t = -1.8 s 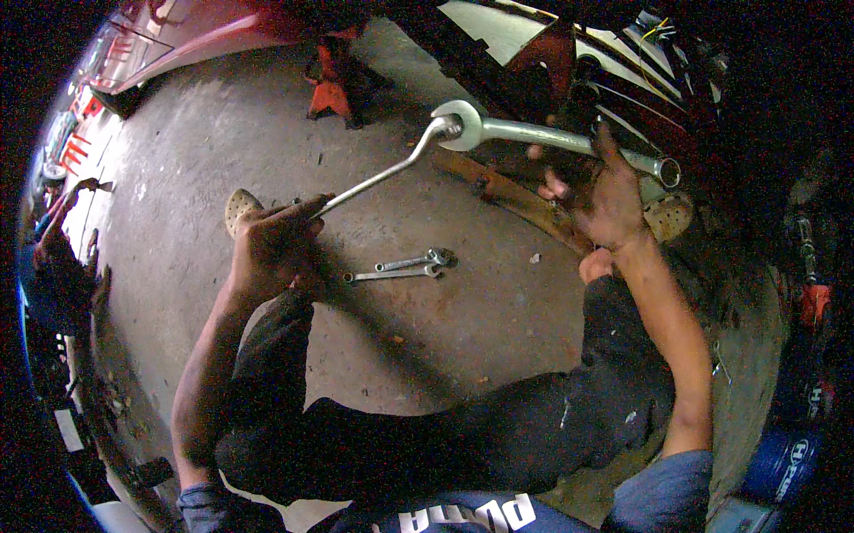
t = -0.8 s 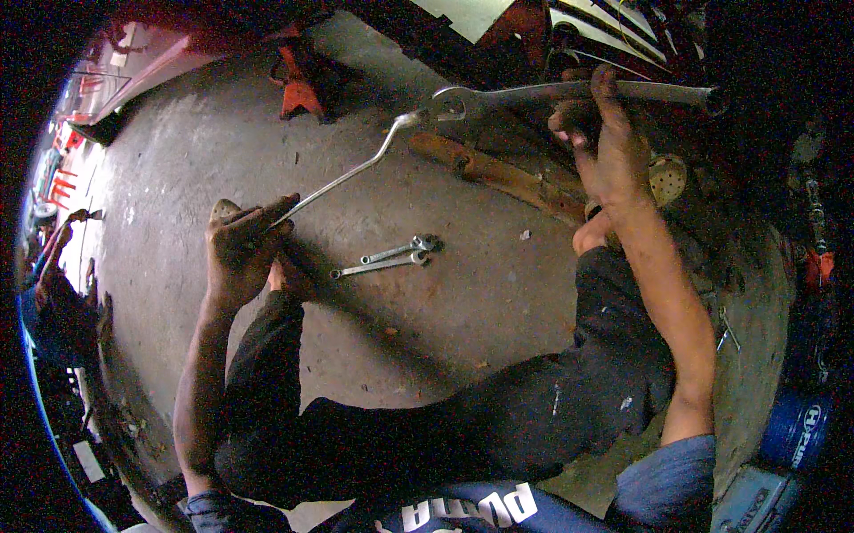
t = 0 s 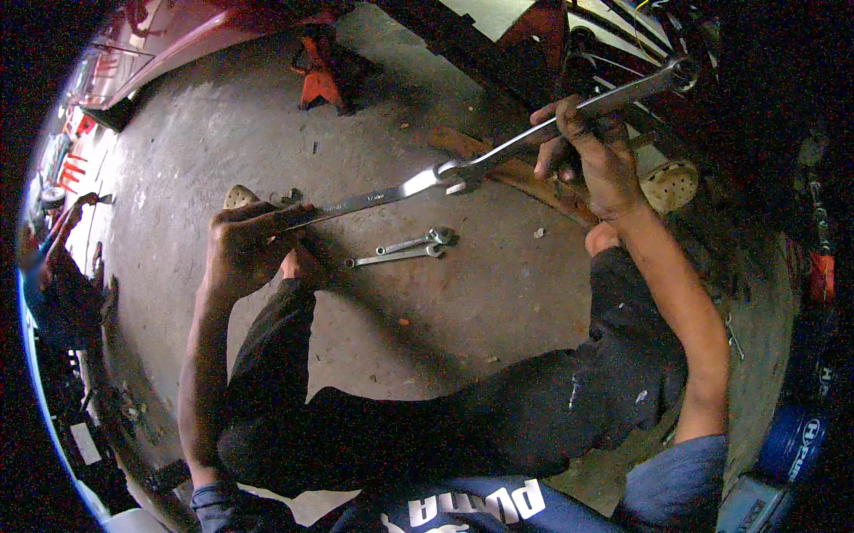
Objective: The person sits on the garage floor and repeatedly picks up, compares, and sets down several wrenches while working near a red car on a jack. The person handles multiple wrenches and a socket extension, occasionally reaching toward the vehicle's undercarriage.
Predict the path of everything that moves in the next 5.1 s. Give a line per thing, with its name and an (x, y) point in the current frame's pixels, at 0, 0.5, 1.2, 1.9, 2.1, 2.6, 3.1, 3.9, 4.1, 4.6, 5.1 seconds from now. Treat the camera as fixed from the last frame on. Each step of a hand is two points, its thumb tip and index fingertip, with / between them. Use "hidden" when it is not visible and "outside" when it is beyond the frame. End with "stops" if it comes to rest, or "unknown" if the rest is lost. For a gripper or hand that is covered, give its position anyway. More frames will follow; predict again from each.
offset double ring wrench: (344, 207) (357, 241) (370, 238) (342, 249) (320, 229) (321, 212) (326, 212) (360, 227) (355, 222) (328, 192) (294, 227)
large combination wrench: (567, 120) (503, 182) (448, 240) (458, 224) (479, 168) (475, 153) (479, 153) (442, 218) (433, 230) (406, 270) (445, 140)
left hand: (287, 235)/(298, 210) (309, 261)/(314, 244) (353, 244)/(359, 231) (307, 211)/(313, 205) (282, 227)/(283, 225) (283, 226)/(277, 222) (277, 219)/(275, 218) (335, 208)/(333, 203) (325, 193)/(328, 188) (283, 159)/(297, 153) (282, 176)/(294, 167)
right hand: (564, 99)/(540, 124) (474, 212)/(475, 208) (439, 258)/(440, 237) (453, 202)/(457, 226) (489, 135)/(482, 166) (508, 113)/(485, 144) (512, 114)/(487, 143) (428, 217)/(433, 218) (422, 235)/(431, 242) (431, 303)/(422, 289) (479, 142)/(470, 132)

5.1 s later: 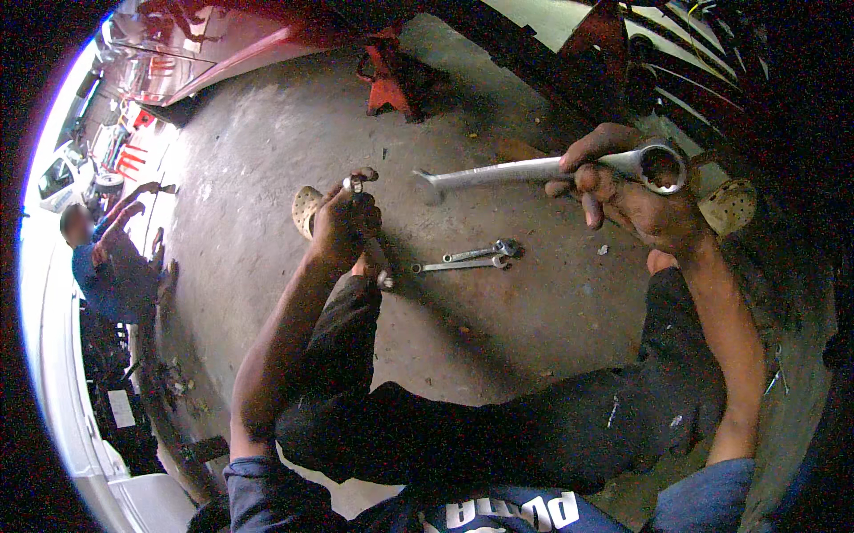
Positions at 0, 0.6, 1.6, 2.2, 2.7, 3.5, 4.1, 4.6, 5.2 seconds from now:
offset double ring wrench: (370, 237) (384, 248) (408, 279) (481, 278) (437, 259) (358, 263) (355, 245) stops
large combination wrench: (540, 169) (550, 158) (539, 166) (580, 205) (560, 201) (396, 198) (371, 199) (374, 185) (352, 197)
left hand: (358, 185)/(371, 176) (375, 184)/(387, 168) (394, 177)/(428, 216) (475, 301)/(475, 291) (406, 262)/(393, 252) (360, 264)/(349, 261) (346, 253)/(337, 260) (348, 226)/(340, 241) (353, 245)/(352, 222)
right hand: (577, 175)/(565, 161) (611, 163)/(589, 151) (609, 105)/(575, 120) (584, 140)/(602, 149) (581, 156)/(590, 162) (584, 168)/(596, 161) (589, 205)/(596, 193) (561, 229)/(563, 204) (573, 269)/(578, 251)

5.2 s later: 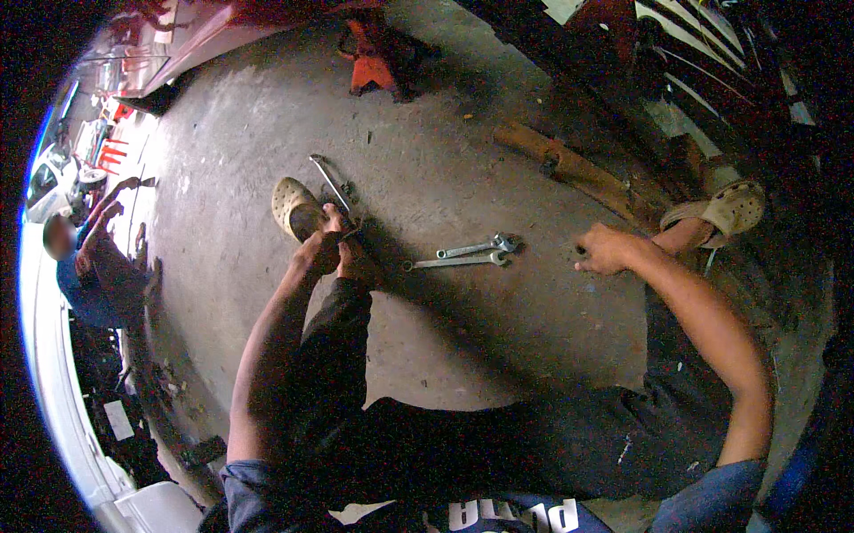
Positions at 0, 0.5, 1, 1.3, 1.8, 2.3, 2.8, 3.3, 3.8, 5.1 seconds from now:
offset double ring wrench: (339, 239) (339, 238) (343, 240) (343, 238) (343, 239) (342, 242) (342, 242) (338, 230) (344, 235) (348, 207)
large combination wrench: (335, 188) (332, 191) (347, 173) (372, 168) (392, 172) (360, 169) (361, 169) (351, 175) (355, 173) (396, 133)
left hand: (338, 240)/(336, 215) (339, 237)/(331, 213) (347, 231)/(328, 211) (351, 236)/(321, 206) (348, 240)/(329, 208) (345, 237)/(327, 211) (346, 231)/(330, 205) (335, 215)/(326, 214) (349, 220)/(343, 225) (346, 220)/(347, 210)
right hand: (577, 269)/(582, 249) (586, 269)/(593, 251) (586, 267)/(595, 250) (589, 264)/(597, 248) (595, 261)/(602, 247) (595, 262)/(604, 245) (597, 260)/(604, 245) (593, 262)/(602, 245) (589, 255)/(597, 237) (615, 252)/(622, 240)

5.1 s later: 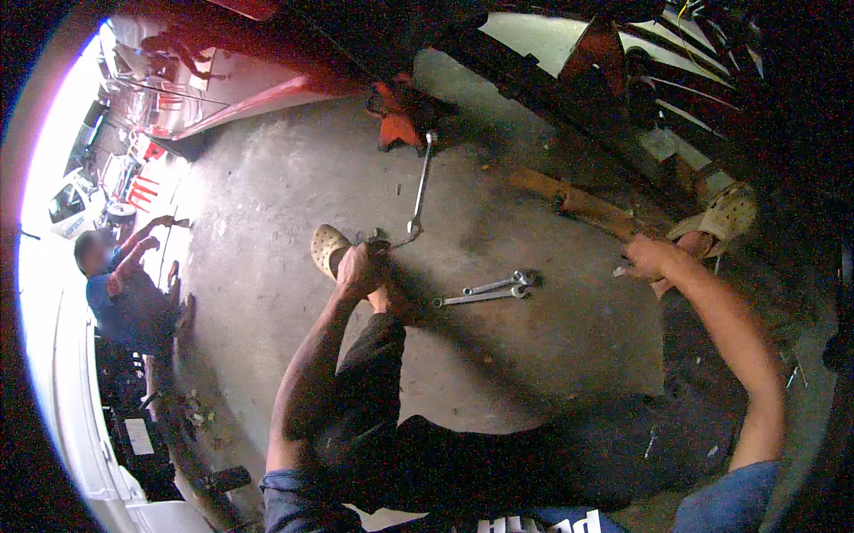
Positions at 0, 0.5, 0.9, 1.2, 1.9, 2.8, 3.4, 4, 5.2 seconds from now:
offset double ring wrench: (383, 251) (443, 296) (459, 305) (454, 307) (499, 267) (448, 297) (443, 284) (441, 278) (427, 268)
large combination wrench: (423, 184) (529, 262) (558, 284) (564, 275) (594, 216) (534, 263) (536, 250) (546, 252) (561, 259)
left hand: (381, 262)/(382, 253) (402, 284)/(403, 262) (401, 282)/(403, 270) (403, 283)/(405, 266) (477, 311)/(460, 313) (449, 254)/(463, 285) (456, 247)/(459, 273) (463, 251)/(469, 266) (454, 258)/(444, 248)
right hand: (622, 274)/(629, 262) (578, 265)/(542, 249) (573, 282)/(560, 258) (565, 274)/(579, 257) (604, 221)/(615, 211) (554, 276)/(563, 266) (546, 257)/(566, 262) (555, 257)/(580, 272) (556, 257)/(587, 287)

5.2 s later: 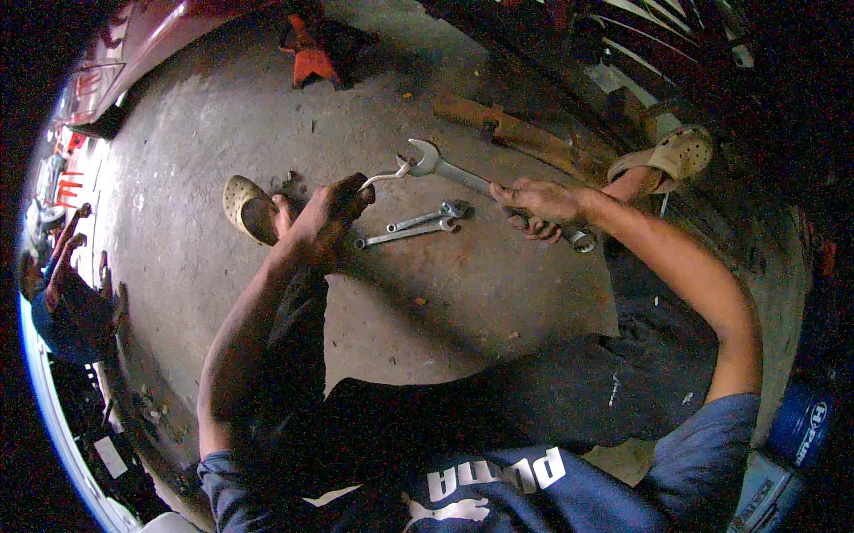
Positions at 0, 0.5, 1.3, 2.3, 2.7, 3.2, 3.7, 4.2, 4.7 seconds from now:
offset double ring wrench: (340, 209) (332, 205) (348, 217) (370, 231) (370, 211) (372, 208) (358, 213) (371, 233) (353, 233)
large combination wrench: (494, 189) (498, 201) (486, 212) (486, 196) (487, 184) (491, 185) (477, 176) (490, 190) (479, 214)
left hand: (369, 194)/(359, 185) (354, 196)/(354, 184) (372, 202)/(367, 195) (383, 240)/(391, 231) (355, 212)/(360, 225) (363, 223)/(347, 232) (360, 235)/(346, 223) (342, 233)/(334, 222) (326, 237)/(320, 209)
right hand: (488, 188)/(525, 221) (498, 199)/(530, 222) (484, 214)/(518, 239) (487, 202)/(500, 197) (490, 195)/(506, 192) (494, 196)/(516, 194) (481, 190)/(501, 182) (512, 198)/(506, 192) (519, 215)/(508, 195)

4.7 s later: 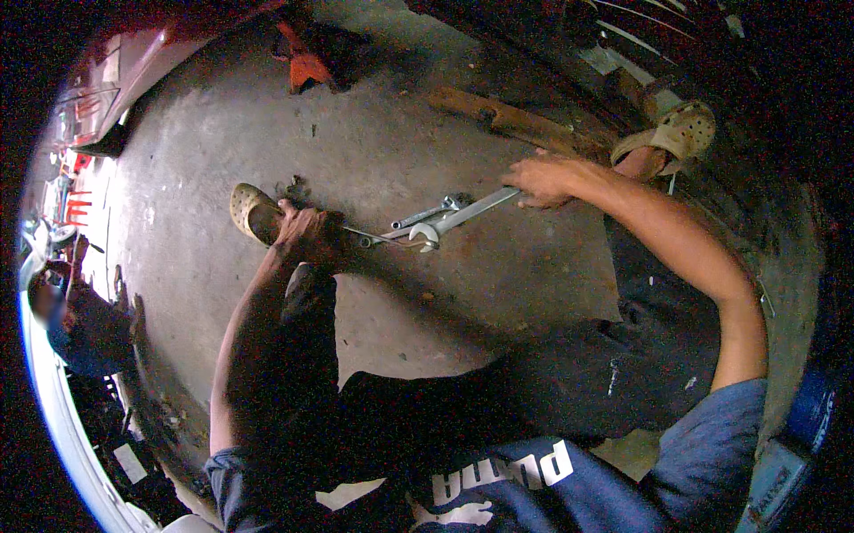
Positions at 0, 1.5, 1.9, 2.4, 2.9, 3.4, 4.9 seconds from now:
offset double ring wrench: (358, 232) (300, 230) (289, 230) (292, 235) (291, 234) (289, 234) (296, 231)
large combination wrench: (480, 205) (317, 155) stops
left hand: (331, 237)/(324, 210) (297, 240)/(275, 238) (287, 236)/(273, 244) (294, 243)/(281, 252) (302, 239)/(288, 241) (288, 248)/(273, 243) (303, 233)/(298, 235)
right hand: (522, 204)/(509, 184) (565, 191)/(563, 174) (585, 187)/(587, 168) (565, 177)/(558, 152) (564, 178)/(562, 159) (555, 177)/(553, 158) (439, 131)/(428, 107)

